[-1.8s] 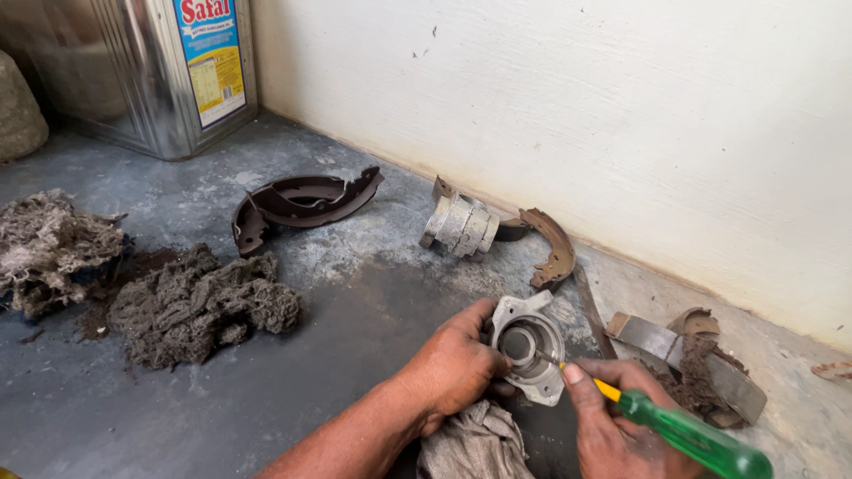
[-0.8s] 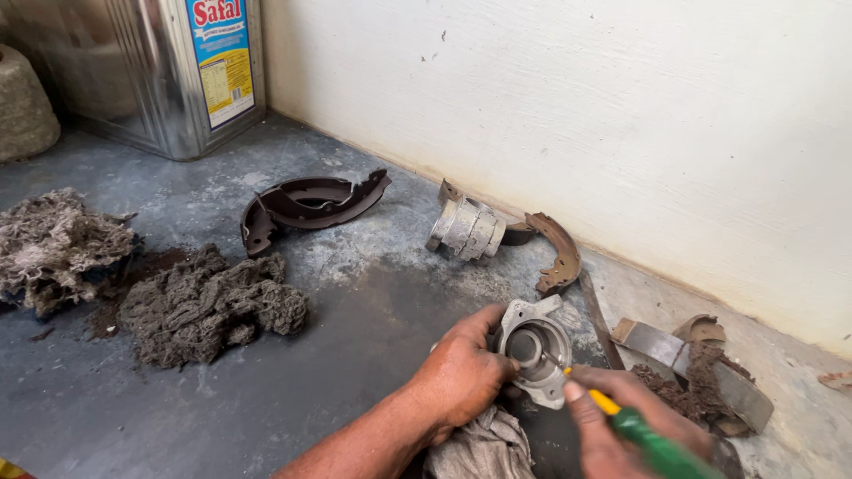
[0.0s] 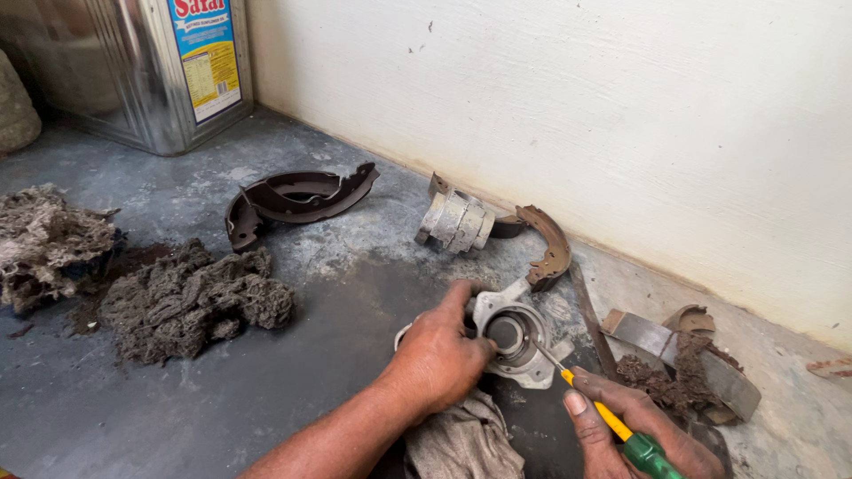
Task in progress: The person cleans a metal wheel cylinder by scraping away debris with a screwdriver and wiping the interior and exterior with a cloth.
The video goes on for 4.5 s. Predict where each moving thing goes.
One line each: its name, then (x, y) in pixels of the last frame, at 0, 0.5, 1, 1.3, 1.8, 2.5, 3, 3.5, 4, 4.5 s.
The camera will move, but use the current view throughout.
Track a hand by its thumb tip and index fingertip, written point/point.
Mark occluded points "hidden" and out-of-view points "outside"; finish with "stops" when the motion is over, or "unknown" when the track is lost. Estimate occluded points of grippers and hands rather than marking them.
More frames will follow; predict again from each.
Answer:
silver flanged wheel cylinder housing: (514, 334) (526, 338) (526, 347) (526, 348) (524, 354) (528, 356) (530, 354) (519, 339) (547, 357) (543, 343)
green and yellow screwdriver: (632, 442) (610, 430) (616, 411) (616, 405) (619, 386) (630, 355) (619, 349) (666, 375) (669, 383) (656, 403)
left hand: (494, 348)/(481, 293) (511, 351)/(498, 299) (510, 357)/(500, 311) (506, 360)/(502, 311) (508, 364)/(510, 310) (505, 364)/(508, 317) (511, 362)/(516, 313) (500, 355)/(504, 299) (510, 355)/(504, 337) (510, 352)/(485, 333)
right hand: (583, 388)/(588, 378) (573, 387)/(584, 381) (560, 372)/(568, 381) (555, 373)/(563, 380) (563, 365)/(575, 376) (572, 341)/(583, 349) (564, 346)/(575, 350) (597, 356)/(593, 364) (611, 364)/(602, 363) (600, 370)/(602, 367)

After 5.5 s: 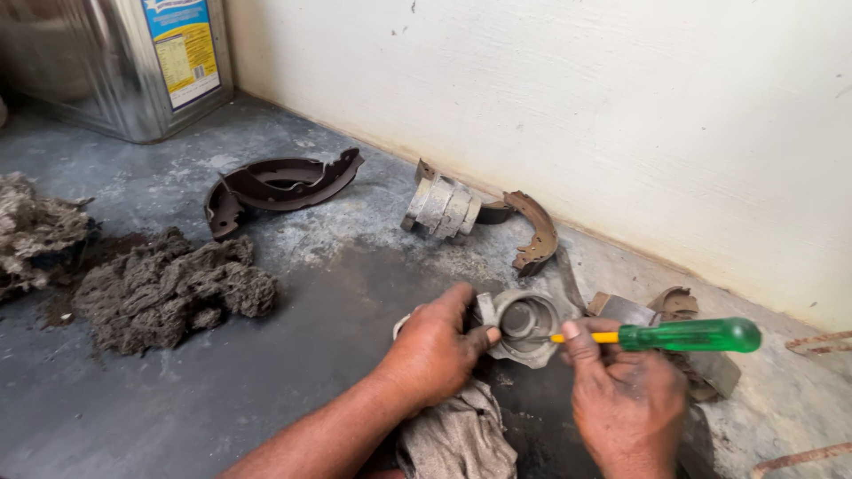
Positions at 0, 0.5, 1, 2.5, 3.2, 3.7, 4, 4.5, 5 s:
silver flanged wheel cylinder housing: (526, 323) (527, 332) (527, 330) (535, 335) (517, 321) (504, 314) (504, 308) (501, 309) (498, 297)
green and yellow screwdriver: (628, 338) (619, 336) (623, 339) (628, 392) (581, 419) (567, 393) (563, 392) (603, 391) (614, 386)
left hand: (497, 334)/(476, 312) (497, 341)/(483, 310) (499, 342)/(482, 315) (488, 341)/(474, 333) (473, 322)/(464, 303) (468, 325)/(458, 319) (472, 324)/(460, 320) (476, 319)/(457, 328) (474, 309)/(468, 320)
right hand: (576, 325)/(580, 329) (567, 328)/(575, 335) (569, 325)/(573, 334) (566, 358)/(572, 363) (532, 380)/(533, 361) (525, 370)/(527, 356) (514, 363)/(520, 346) (538, 359)/(541, 349) (605, 384)/(598, 365)

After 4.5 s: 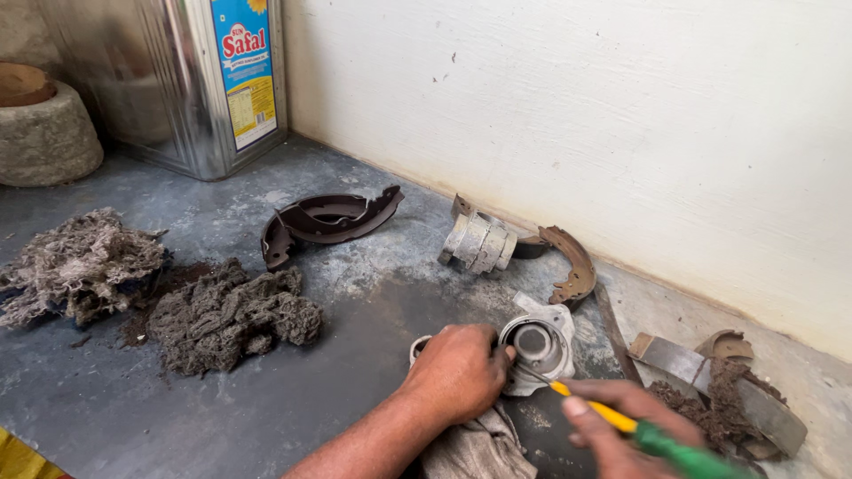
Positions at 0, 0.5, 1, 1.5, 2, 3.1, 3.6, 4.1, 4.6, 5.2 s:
silver flanged wheel cylinder housing: (535, 343) (533, 331) (528, 324) (541, 359) (543, 361) (536, 340) (536, 337) (536, 337) (536, 337) (537, 357)
green and yellow screwdriver: (643, 432) (659, 431) (623, 437) (638, 453) (670, 465) (606, 469) (606, 469) (606, 469) hidden hidden
grey-beige wiping cloth: (478, 446) (478, 446) (478, 446) (478, 446) (478, 446) (510, 436) (582, 424) (499, 406) (616, 449) (609, 442)
left hand: (512, 352)/(492, 360) (509, 342)/(503, 353) (505, 334)/(512, 350) (515, 363)/(494, 369) (511, 354)/(491, 353) (516, 349)/(489, 345) (472, 392)/(472, 354) (519, 344)/(517, 321) (501, 305)/(466, 279) (514, 346)/(492, 307)
right hand: (575, 396)/(577, 386) (649, 429)/(641, 407) (613, 437)/(608, 419) (618, 433)/(611, 415) (628, 427)/(625, 397) (555, 434)/(566, 433) (637, 415)/(636, 397) (556, 441)/(563, 418) (671, 421)/(656, 422) (673, 429)/(657, 407)

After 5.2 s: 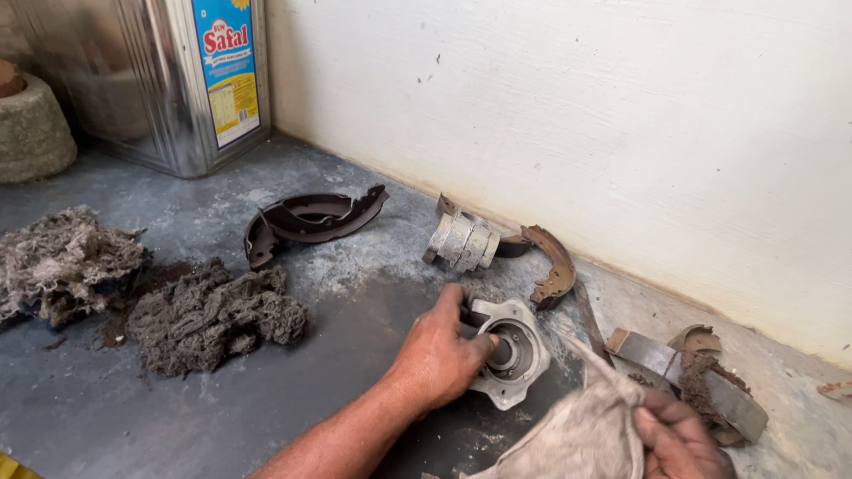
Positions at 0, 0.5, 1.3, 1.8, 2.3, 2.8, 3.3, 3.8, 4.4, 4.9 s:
silver flanged wheel cylinder housing: (510, 351) (510, 332) (492, 324) (497, 327) (501, 333) (498, 337) (486, 343) (502, 341) (511, 335) (506, 343)
green and yellow screwdriver: hidden hidden (613, 444) (585, 449) (567, 416) (565, 404) (574, 409) (573, 418) (584, 395) (590, 426)
grey-beige wiping cloth: (583, 432) (491, 425) (498, 412) (498, 412) (495, 421) (490, 443) (470, 468) (480, 466) (491, 455) (485, 469)
left hand: (490, 342)/(470, 303) (502, 356)/(500, 309) (488, 343)/(487, 300) (494, 349)/(491, 305) (496, 353)/(492, 305) (501, 357)/(499, 306) (493, 360)/(491, 311) (497, 356)/(496, 307) (505, 350)/(503, 305) (501, 355)/(503, 310)
right hand: (644, 418)/(629, 398) (499, 397)/(507, 373) (604, 454)/(621, 415) outside/(593, 448) (579, 443)/(571, 412) (580, 464)/(568, 416) outside/(591, 428) (599, 476)/(571, 416) (636, 465)/(602, 419) (603, 452)/(591, 425)

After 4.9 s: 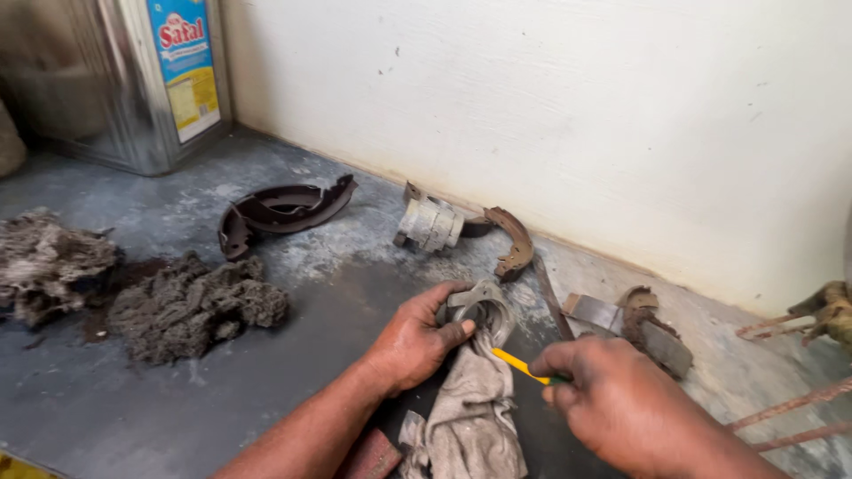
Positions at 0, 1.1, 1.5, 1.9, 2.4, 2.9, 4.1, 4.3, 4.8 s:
green and yellow screwdriver: (551, 381) (539, 417) (509, 374) (538, 375) (527, 372) (521, 369) (533, 374) (532, 372) (535, 382)
grey-beige wiping cloth: (470, 412) (470, 379) (476, 390) (478, 390) (472, 398) (470, 397) (480, 403) stops
left hand: (475, 327)/(474, 289) (467, 322)/(469, 291) (476, 325)/(471, 288) (479, 329)/(478, 293) (475, 328)/(474, 289) (474, 324)/(476, 292) (479, 309)/(484, 297) stops
right hand: (562, 401)/(552, 381) (535, 407)/(535, 387) (519, 410)/(514, 383) (561, 410)/(544, 382) (547, 409)/(537, 380) (545, 410)/(533, 382) (572, 413)/(540, 378) (561, 420)/(541, 378) (574, 432)/(536, 382)

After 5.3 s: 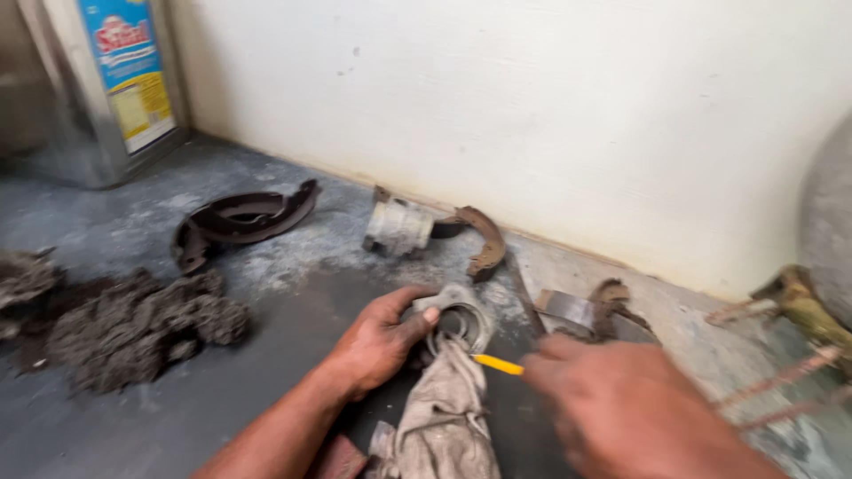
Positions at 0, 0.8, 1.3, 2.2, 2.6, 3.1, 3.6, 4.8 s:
silver flanged wheel cylinder housing: (457, 318) (427, 321) (420, 311) (414, 311) (420, 312) (424, 311) (406, 302) (415, 316)
green and yellow screwdriver: (527, 373) (567, 370) (580, 355) (549, 365) (552, 356) (558, 360) (574, 350) (512, 351)
grey-beige wiping cloth: (445, 416) (499, 385) (516, 355) (493, 373) (497, 372) (492, 381) (443, 396) (486, 367)
left hand: (436, 316)/(441, 299) (398, 298)/(412, 290) (382, 284)/(401, 277) (380, 283)/(399, 274) (388, 280)/(409, 280) (393, 279)/(413, 278) (375, 276)/(390, 272) (388, 288)/(400, 278)
right hand: (578, 411)/(544, 375) (546, 373)/(561, 368) (540, 344)/(549, 337) (520, 372)/(523, 358) (533, 369)/(525, 338) (543, 384)/(531, 343) (549, 340)/(554, 344) (540, 368)/(537, 359)

